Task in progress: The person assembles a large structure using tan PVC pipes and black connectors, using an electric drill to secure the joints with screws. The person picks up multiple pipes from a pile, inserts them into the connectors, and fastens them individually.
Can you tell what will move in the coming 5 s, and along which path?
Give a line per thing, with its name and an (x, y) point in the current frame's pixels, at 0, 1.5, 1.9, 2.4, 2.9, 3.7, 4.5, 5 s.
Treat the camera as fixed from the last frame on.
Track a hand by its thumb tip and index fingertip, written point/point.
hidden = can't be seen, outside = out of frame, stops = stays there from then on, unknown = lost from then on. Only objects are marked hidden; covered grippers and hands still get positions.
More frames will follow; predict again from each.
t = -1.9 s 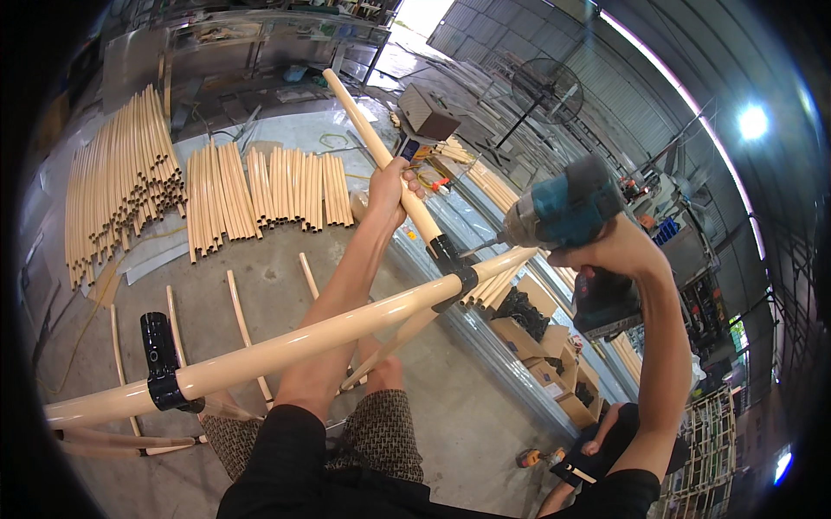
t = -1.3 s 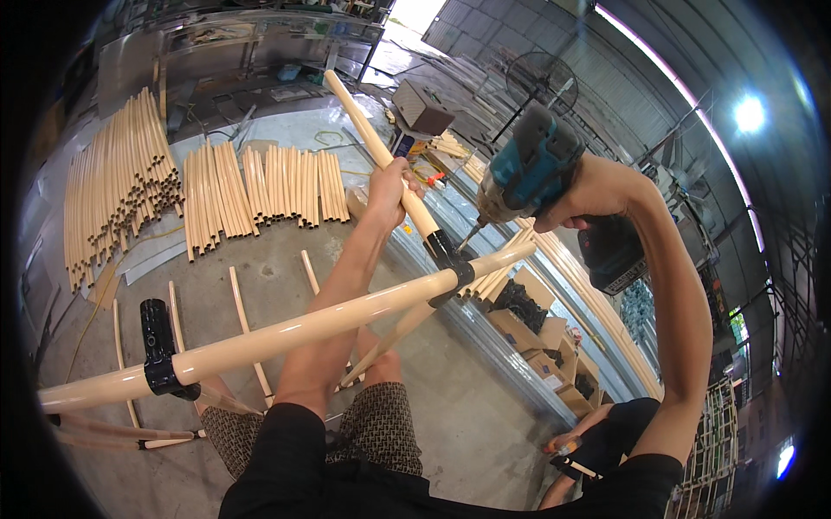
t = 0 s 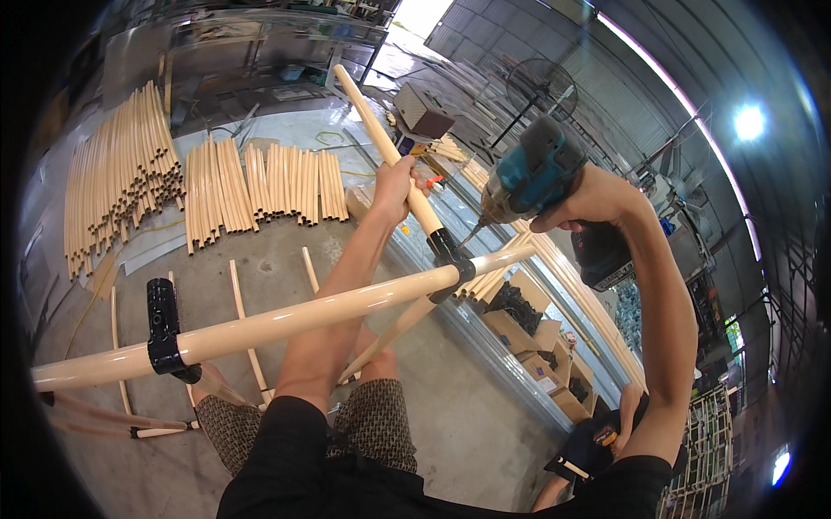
teal and black cordless drill: (552, 188) (539, 164) (545, 172) (541, 175) (540, 172) (596, 154) (257, 223) (207, 220)
tan PVC pipe: (390, 153) (339, 122) stops
tan PVC pipe: hidden hidden hidden hidden (229, 407) (173, 265) (186, 155) (209, 166)
left hand: (414, 159)/(409, 164) (319, 339)/(314, 337) (289, 416)/(286, 412) (277, 423)/(276, 423) (232, 407)/(228, 410) (189, 268)/(175, 260) (169, 123)/(186, 126) (185, 131)/(199, 136)
right hand: (543, 231)/(546, 214) (535, 210)/(538, 195) (539, 205)/(539, 189) (541, 209)/(541, 188) (538, 212)/(541, 191) (583, 197)/(583, 182) (218, 310)/(252, 226) (178, 313)/(222, 246)

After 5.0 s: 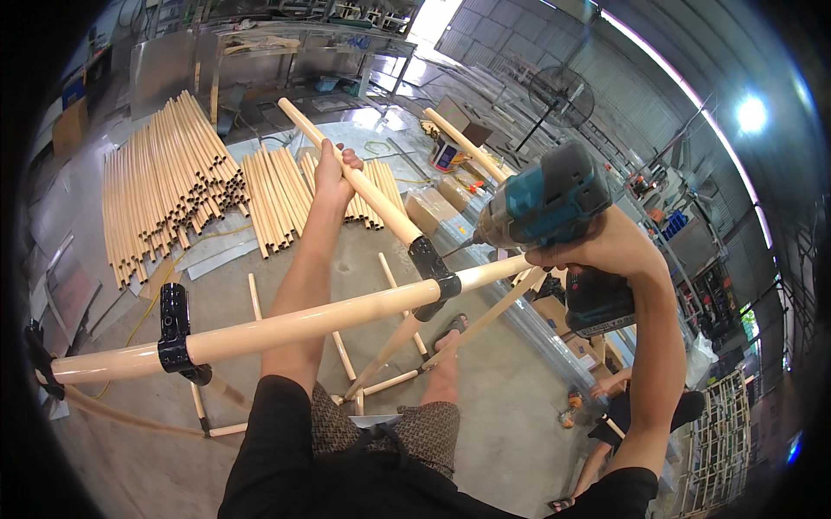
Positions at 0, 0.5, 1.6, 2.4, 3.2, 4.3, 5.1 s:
teal and black cordless drill: (558, 221) (562, 220) (542, 188) (540, 185) (542, 180) (535, 195) (565, 238)
tan PVC pipe: (352, 174) (362, 180) (374, 174) (376, 176) (376, 173) (368, 163) (368, 163)
left hand: (324, 139)/(338, 146) (339, 147)/(353, 153) (362, 144)/(373, 152) (370, 149)/(381, 159) (371, 151)/(385, 159) (355, 405)/(347, 399) (364, 467)/(360, 459)
right hand: (540, 263)/(542, 232) (541, 261)/(546, 232) (545, 238)/(553, 230) (544, 233)/(551, 219) (542, 233)/(549, 217) (525, 225)/(533, 206) (524, 226)/(529, 201)

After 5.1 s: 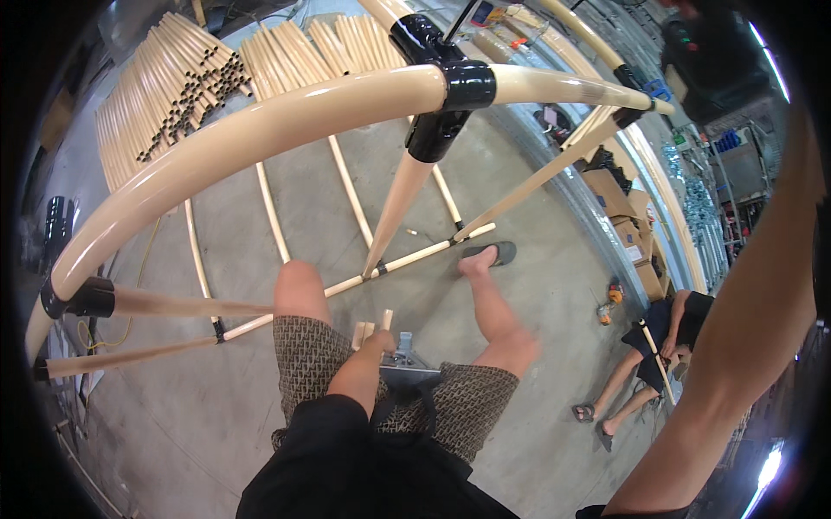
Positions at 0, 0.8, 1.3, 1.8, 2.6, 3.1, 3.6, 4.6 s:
teal and black cordless drill: (708, 52) hidden (524, 411) (483, 407) (462, 464) (429, 507) hidden hidden
tan PVC pipe: (386, 327) (324, 360) (198, 493) (164, 453) (86, 218) (90, 122) (125, 102) (68, 112)
left hand: (391, 357)/(388, 347) (363, 303)/(352, 300) (178, 439)/(167, 405) (145, 376)/(141, 353) (122, 141)/(133, 136) (119, 74)/(131, 75) (165, 53)/(177, 55) (150, 44)/(170, 41)

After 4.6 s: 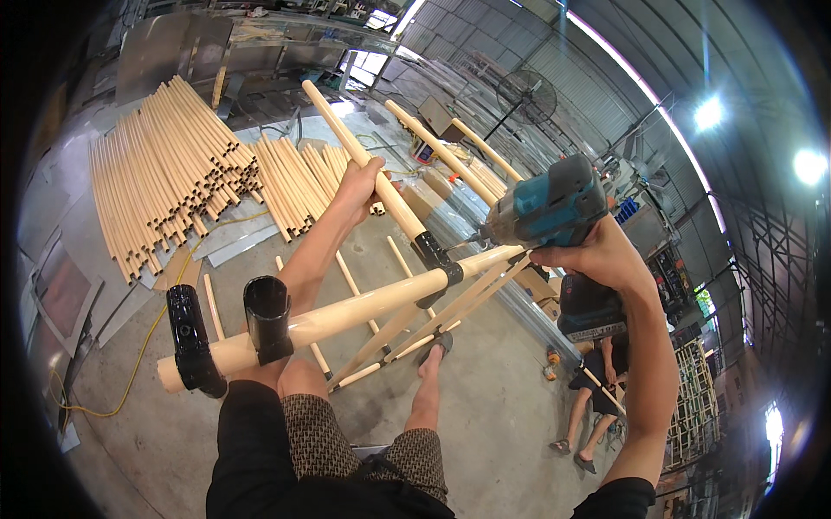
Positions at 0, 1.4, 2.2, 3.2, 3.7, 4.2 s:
teal and black cordless drill: (558, 223) (540, 189) (540, 189) (557, 223) (545, 221) (531, 218)
left hand: (384, 158)/(381, 161) (383, 161)/(382, 166) (382, 161)/(381, 165) (338, 430)/(336, 428) (332, 454)/(330, 452) (312, 430)/(308, 431)
right hand: (538, 256)/(540, 220) (535, 233)/(543, 223) (533, 234)/(537, 222) (533, 223)/(538, 203) unknown

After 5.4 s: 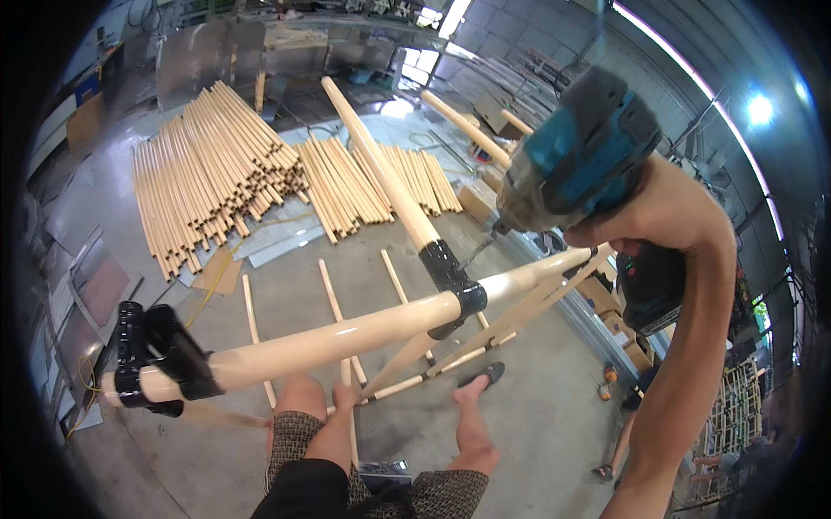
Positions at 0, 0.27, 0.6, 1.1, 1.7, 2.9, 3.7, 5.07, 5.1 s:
teal and black cordless drill: (592, 175) (587, 173) (568, 161) (585, 176) (589, 180) (588, 180) (572, 164) (260, 124) (249, 118)
tan PVC pipe: (348, 405) (356, 402) (315, 332) (247, 188) (159, 78) (152, 115) (190, 150) (202, 187) (194, 187)
black pipe connector: (179, 350) (179, 350) (179, 350) (179, 350) (179, 350) (151, 364) (226, 335) (245, 328) (239, 327)
left hand: (348, 388)/(338, 384) (360, 407)/(351, 403) (325, 324)/(316, 317) (235, 174)/(258, 156) (136, 17)/outside (150, 50)/(169, 29) (193, 136)/(201, 123) (207, 172)/(206, 180) (206, 171)/(206, 179)
right hand: (574, 233)/(575, 202) (578, 244)/(585, 210) (568, 230)/(566, 188) (569, 235)/(577, 202) (575, 236)/(572, 192) (579, 240)/(577, 190) (528, 339)/(549, 225) (261, 289)/(298, 205) (258, 283)/(294, 199)

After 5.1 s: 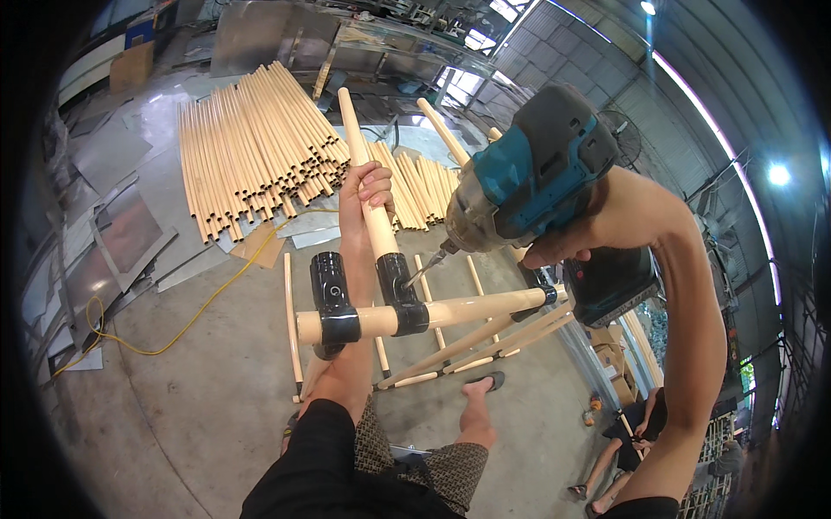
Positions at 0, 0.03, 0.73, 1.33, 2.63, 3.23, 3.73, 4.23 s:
teal and black cordless drill: (545, 195) (539, 188) (559, 188) (555, 184) (542, 182) (537, 184) (522, 178) (490, 218)
tan PVC pipe: (365, 175) (352, 171) (335, 172) (327, 163) (326, 163) (346, 159) (410, 181) (474, 261)
black pipe connector: (401, 295) (396, 293) (427, 301) (420, 300) (407, 296) (403, 294) (412, 296) (412, 296)
left hand: (372, 165)/(373, 171) (372, 164)/(373, 171) (390, 164)/(385, 174) (385, 162)/(380, 171) (380, 159)/(376, 169) (371, 157)/(377, 160) (367, 201)/(389, 203) (389, 410)/(385, 407)
right hand: (544, 265)/(543, 233) (543, 263)/(542, 230) (554, 264)/(549, 215) (562, 271)/(529, 198) (546, 252)/(518, 201) (536, 250)/(517, 216) (527, 243)/(506, 197) (567, 290)/(563, 236)

